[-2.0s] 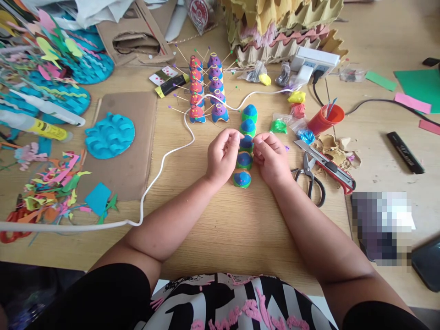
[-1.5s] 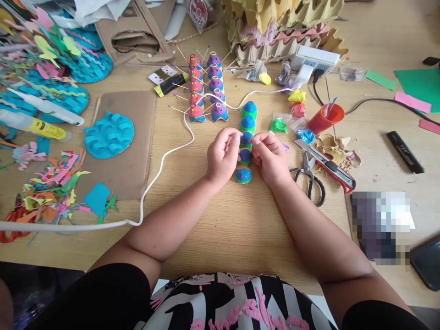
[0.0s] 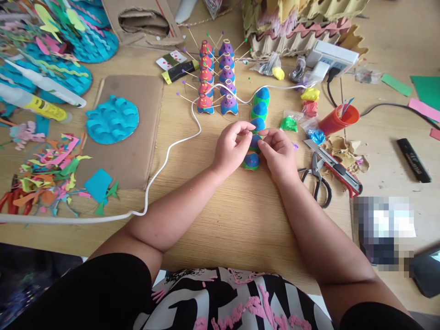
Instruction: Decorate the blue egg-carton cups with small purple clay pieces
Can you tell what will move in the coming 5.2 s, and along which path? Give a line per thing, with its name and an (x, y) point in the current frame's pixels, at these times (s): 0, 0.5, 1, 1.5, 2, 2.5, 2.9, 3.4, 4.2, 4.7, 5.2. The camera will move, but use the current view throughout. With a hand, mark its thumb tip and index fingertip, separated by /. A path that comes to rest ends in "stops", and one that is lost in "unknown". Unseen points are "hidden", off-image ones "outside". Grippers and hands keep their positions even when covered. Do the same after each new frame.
right hand: (254, 138)/(259, 135) (275, 123)/(269, 134) (272, 137)/(273, 140) (264, 155)/(260, 153) (266, 155)/(261, 155) (266, 158)/(262, 155) (265, 157)/(260, 158) (265, 157)/(261, 159) (264, 147)/(262, 147) (261, 145)/(258, 145) (265, 140)/(263, 139)

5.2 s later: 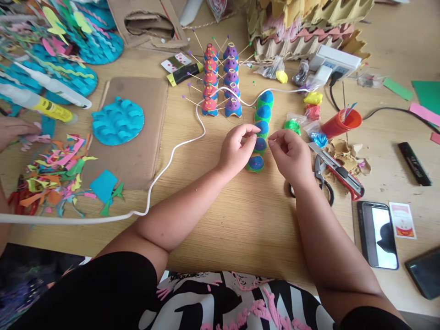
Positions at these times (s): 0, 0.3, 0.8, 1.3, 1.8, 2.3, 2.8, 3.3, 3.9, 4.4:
small purple clay piece: hidden hidden hidden hidden (268, 131) (273, 146) (271, 147) (272, 140) (268, 135) (259, 130)
left hand: (253, 135)/(258, 131) (253, 135)/(258, 132) (254, 134)/(258, 131) (253, 134)/(258, 130) (261, 136)/(263, 131) (270, 146)/(270, 141) (267, 145)/(265, 145) (268, 142)/(268, 135) (263, 138)/(266, 131) (258, 134)/(260, 126)
right hand: (269, 143)/(267, 142) (262, 146)/(260, 138) (267, 138)/(266, 134) (278, 139)/(290, 133) (285, 131)/(287, 122) (280, 138)/(273, 117) (283, 137)/(269, 124) (279, 137)/(272, 146) (281, 134)/(276, 143) (281, 132)/(276, 148)

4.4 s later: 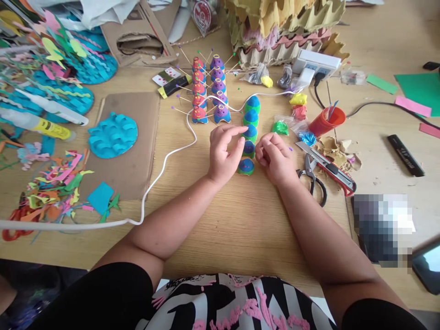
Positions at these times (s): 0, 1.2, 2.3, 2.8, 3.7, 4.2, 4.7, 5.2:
small purple clay piece: (245, 134) (247, 136) (256, 142) (259, 146) (257, 143) (257, 145) (251, 140) (248, 138)
left hand: (243, 137)/(246, 129) (244, 139)/(248, 132) (254, 145)/(257, 140) (258, 147)/(257, 146) (254, 144)/(254, 141) (255, 146)/(256, 144) (249, 143)/(253, 140) (246, 141)/(249, 137)
right hand: (263, 134)/(263, 149) (261, 138)/(258, 148) (266, 132)/(261, 155) (259, 138)/(258, 160) (267, 130)/(265, 142) (259, 142)/(257, 149) stops

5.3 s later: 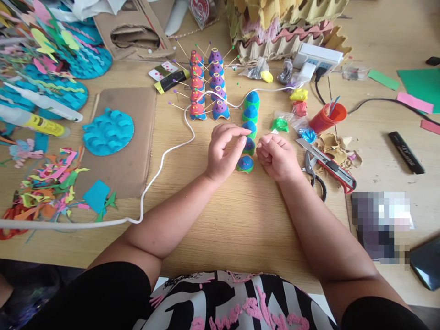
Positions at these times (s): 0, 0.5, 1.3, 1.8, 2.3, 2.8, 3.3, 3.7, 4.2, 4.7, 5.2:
small purple clay piece: (247, 135) (247, 135) (258, 143) (254, 139) (251, 136) (256, 141) stops
left hand: (245, 137)/(249, 133) (245, 138)/(249, 134) (259, 145)/(256, 143) (253, 139)/(252, 139) (249, 138)/(252, 135) (256, 142)/(253, 138) stops

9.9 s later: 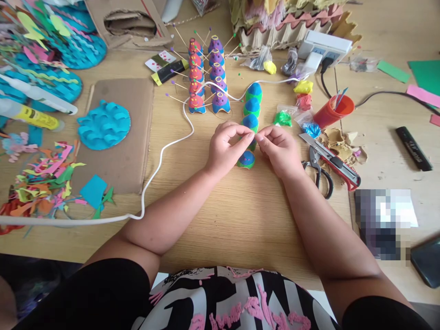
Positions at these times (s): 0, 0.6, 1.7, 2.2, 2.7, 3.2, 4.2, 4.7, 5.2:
small purple clay piece: (255, 134) (254, 134) (249, 144) (249, 142) stops
left hand: (256, 131)/(251, 136) (256, 131)/(250, 135) (241, 131)/(245, 126) (237, 145)/(246, 130) (239, 146)/(246, 128) stops
right hand: (257, 132)/(259, 140) (253, 133)/(258, 139) (243, 145)/(252, 148) (245, 144)/(254, 148) (244, 143)/(253, 147) (242, 144)/(253, 148) (243, 143)/(255, 144) (250, 131)/(261, 139) (250, 132)/(261, 137)

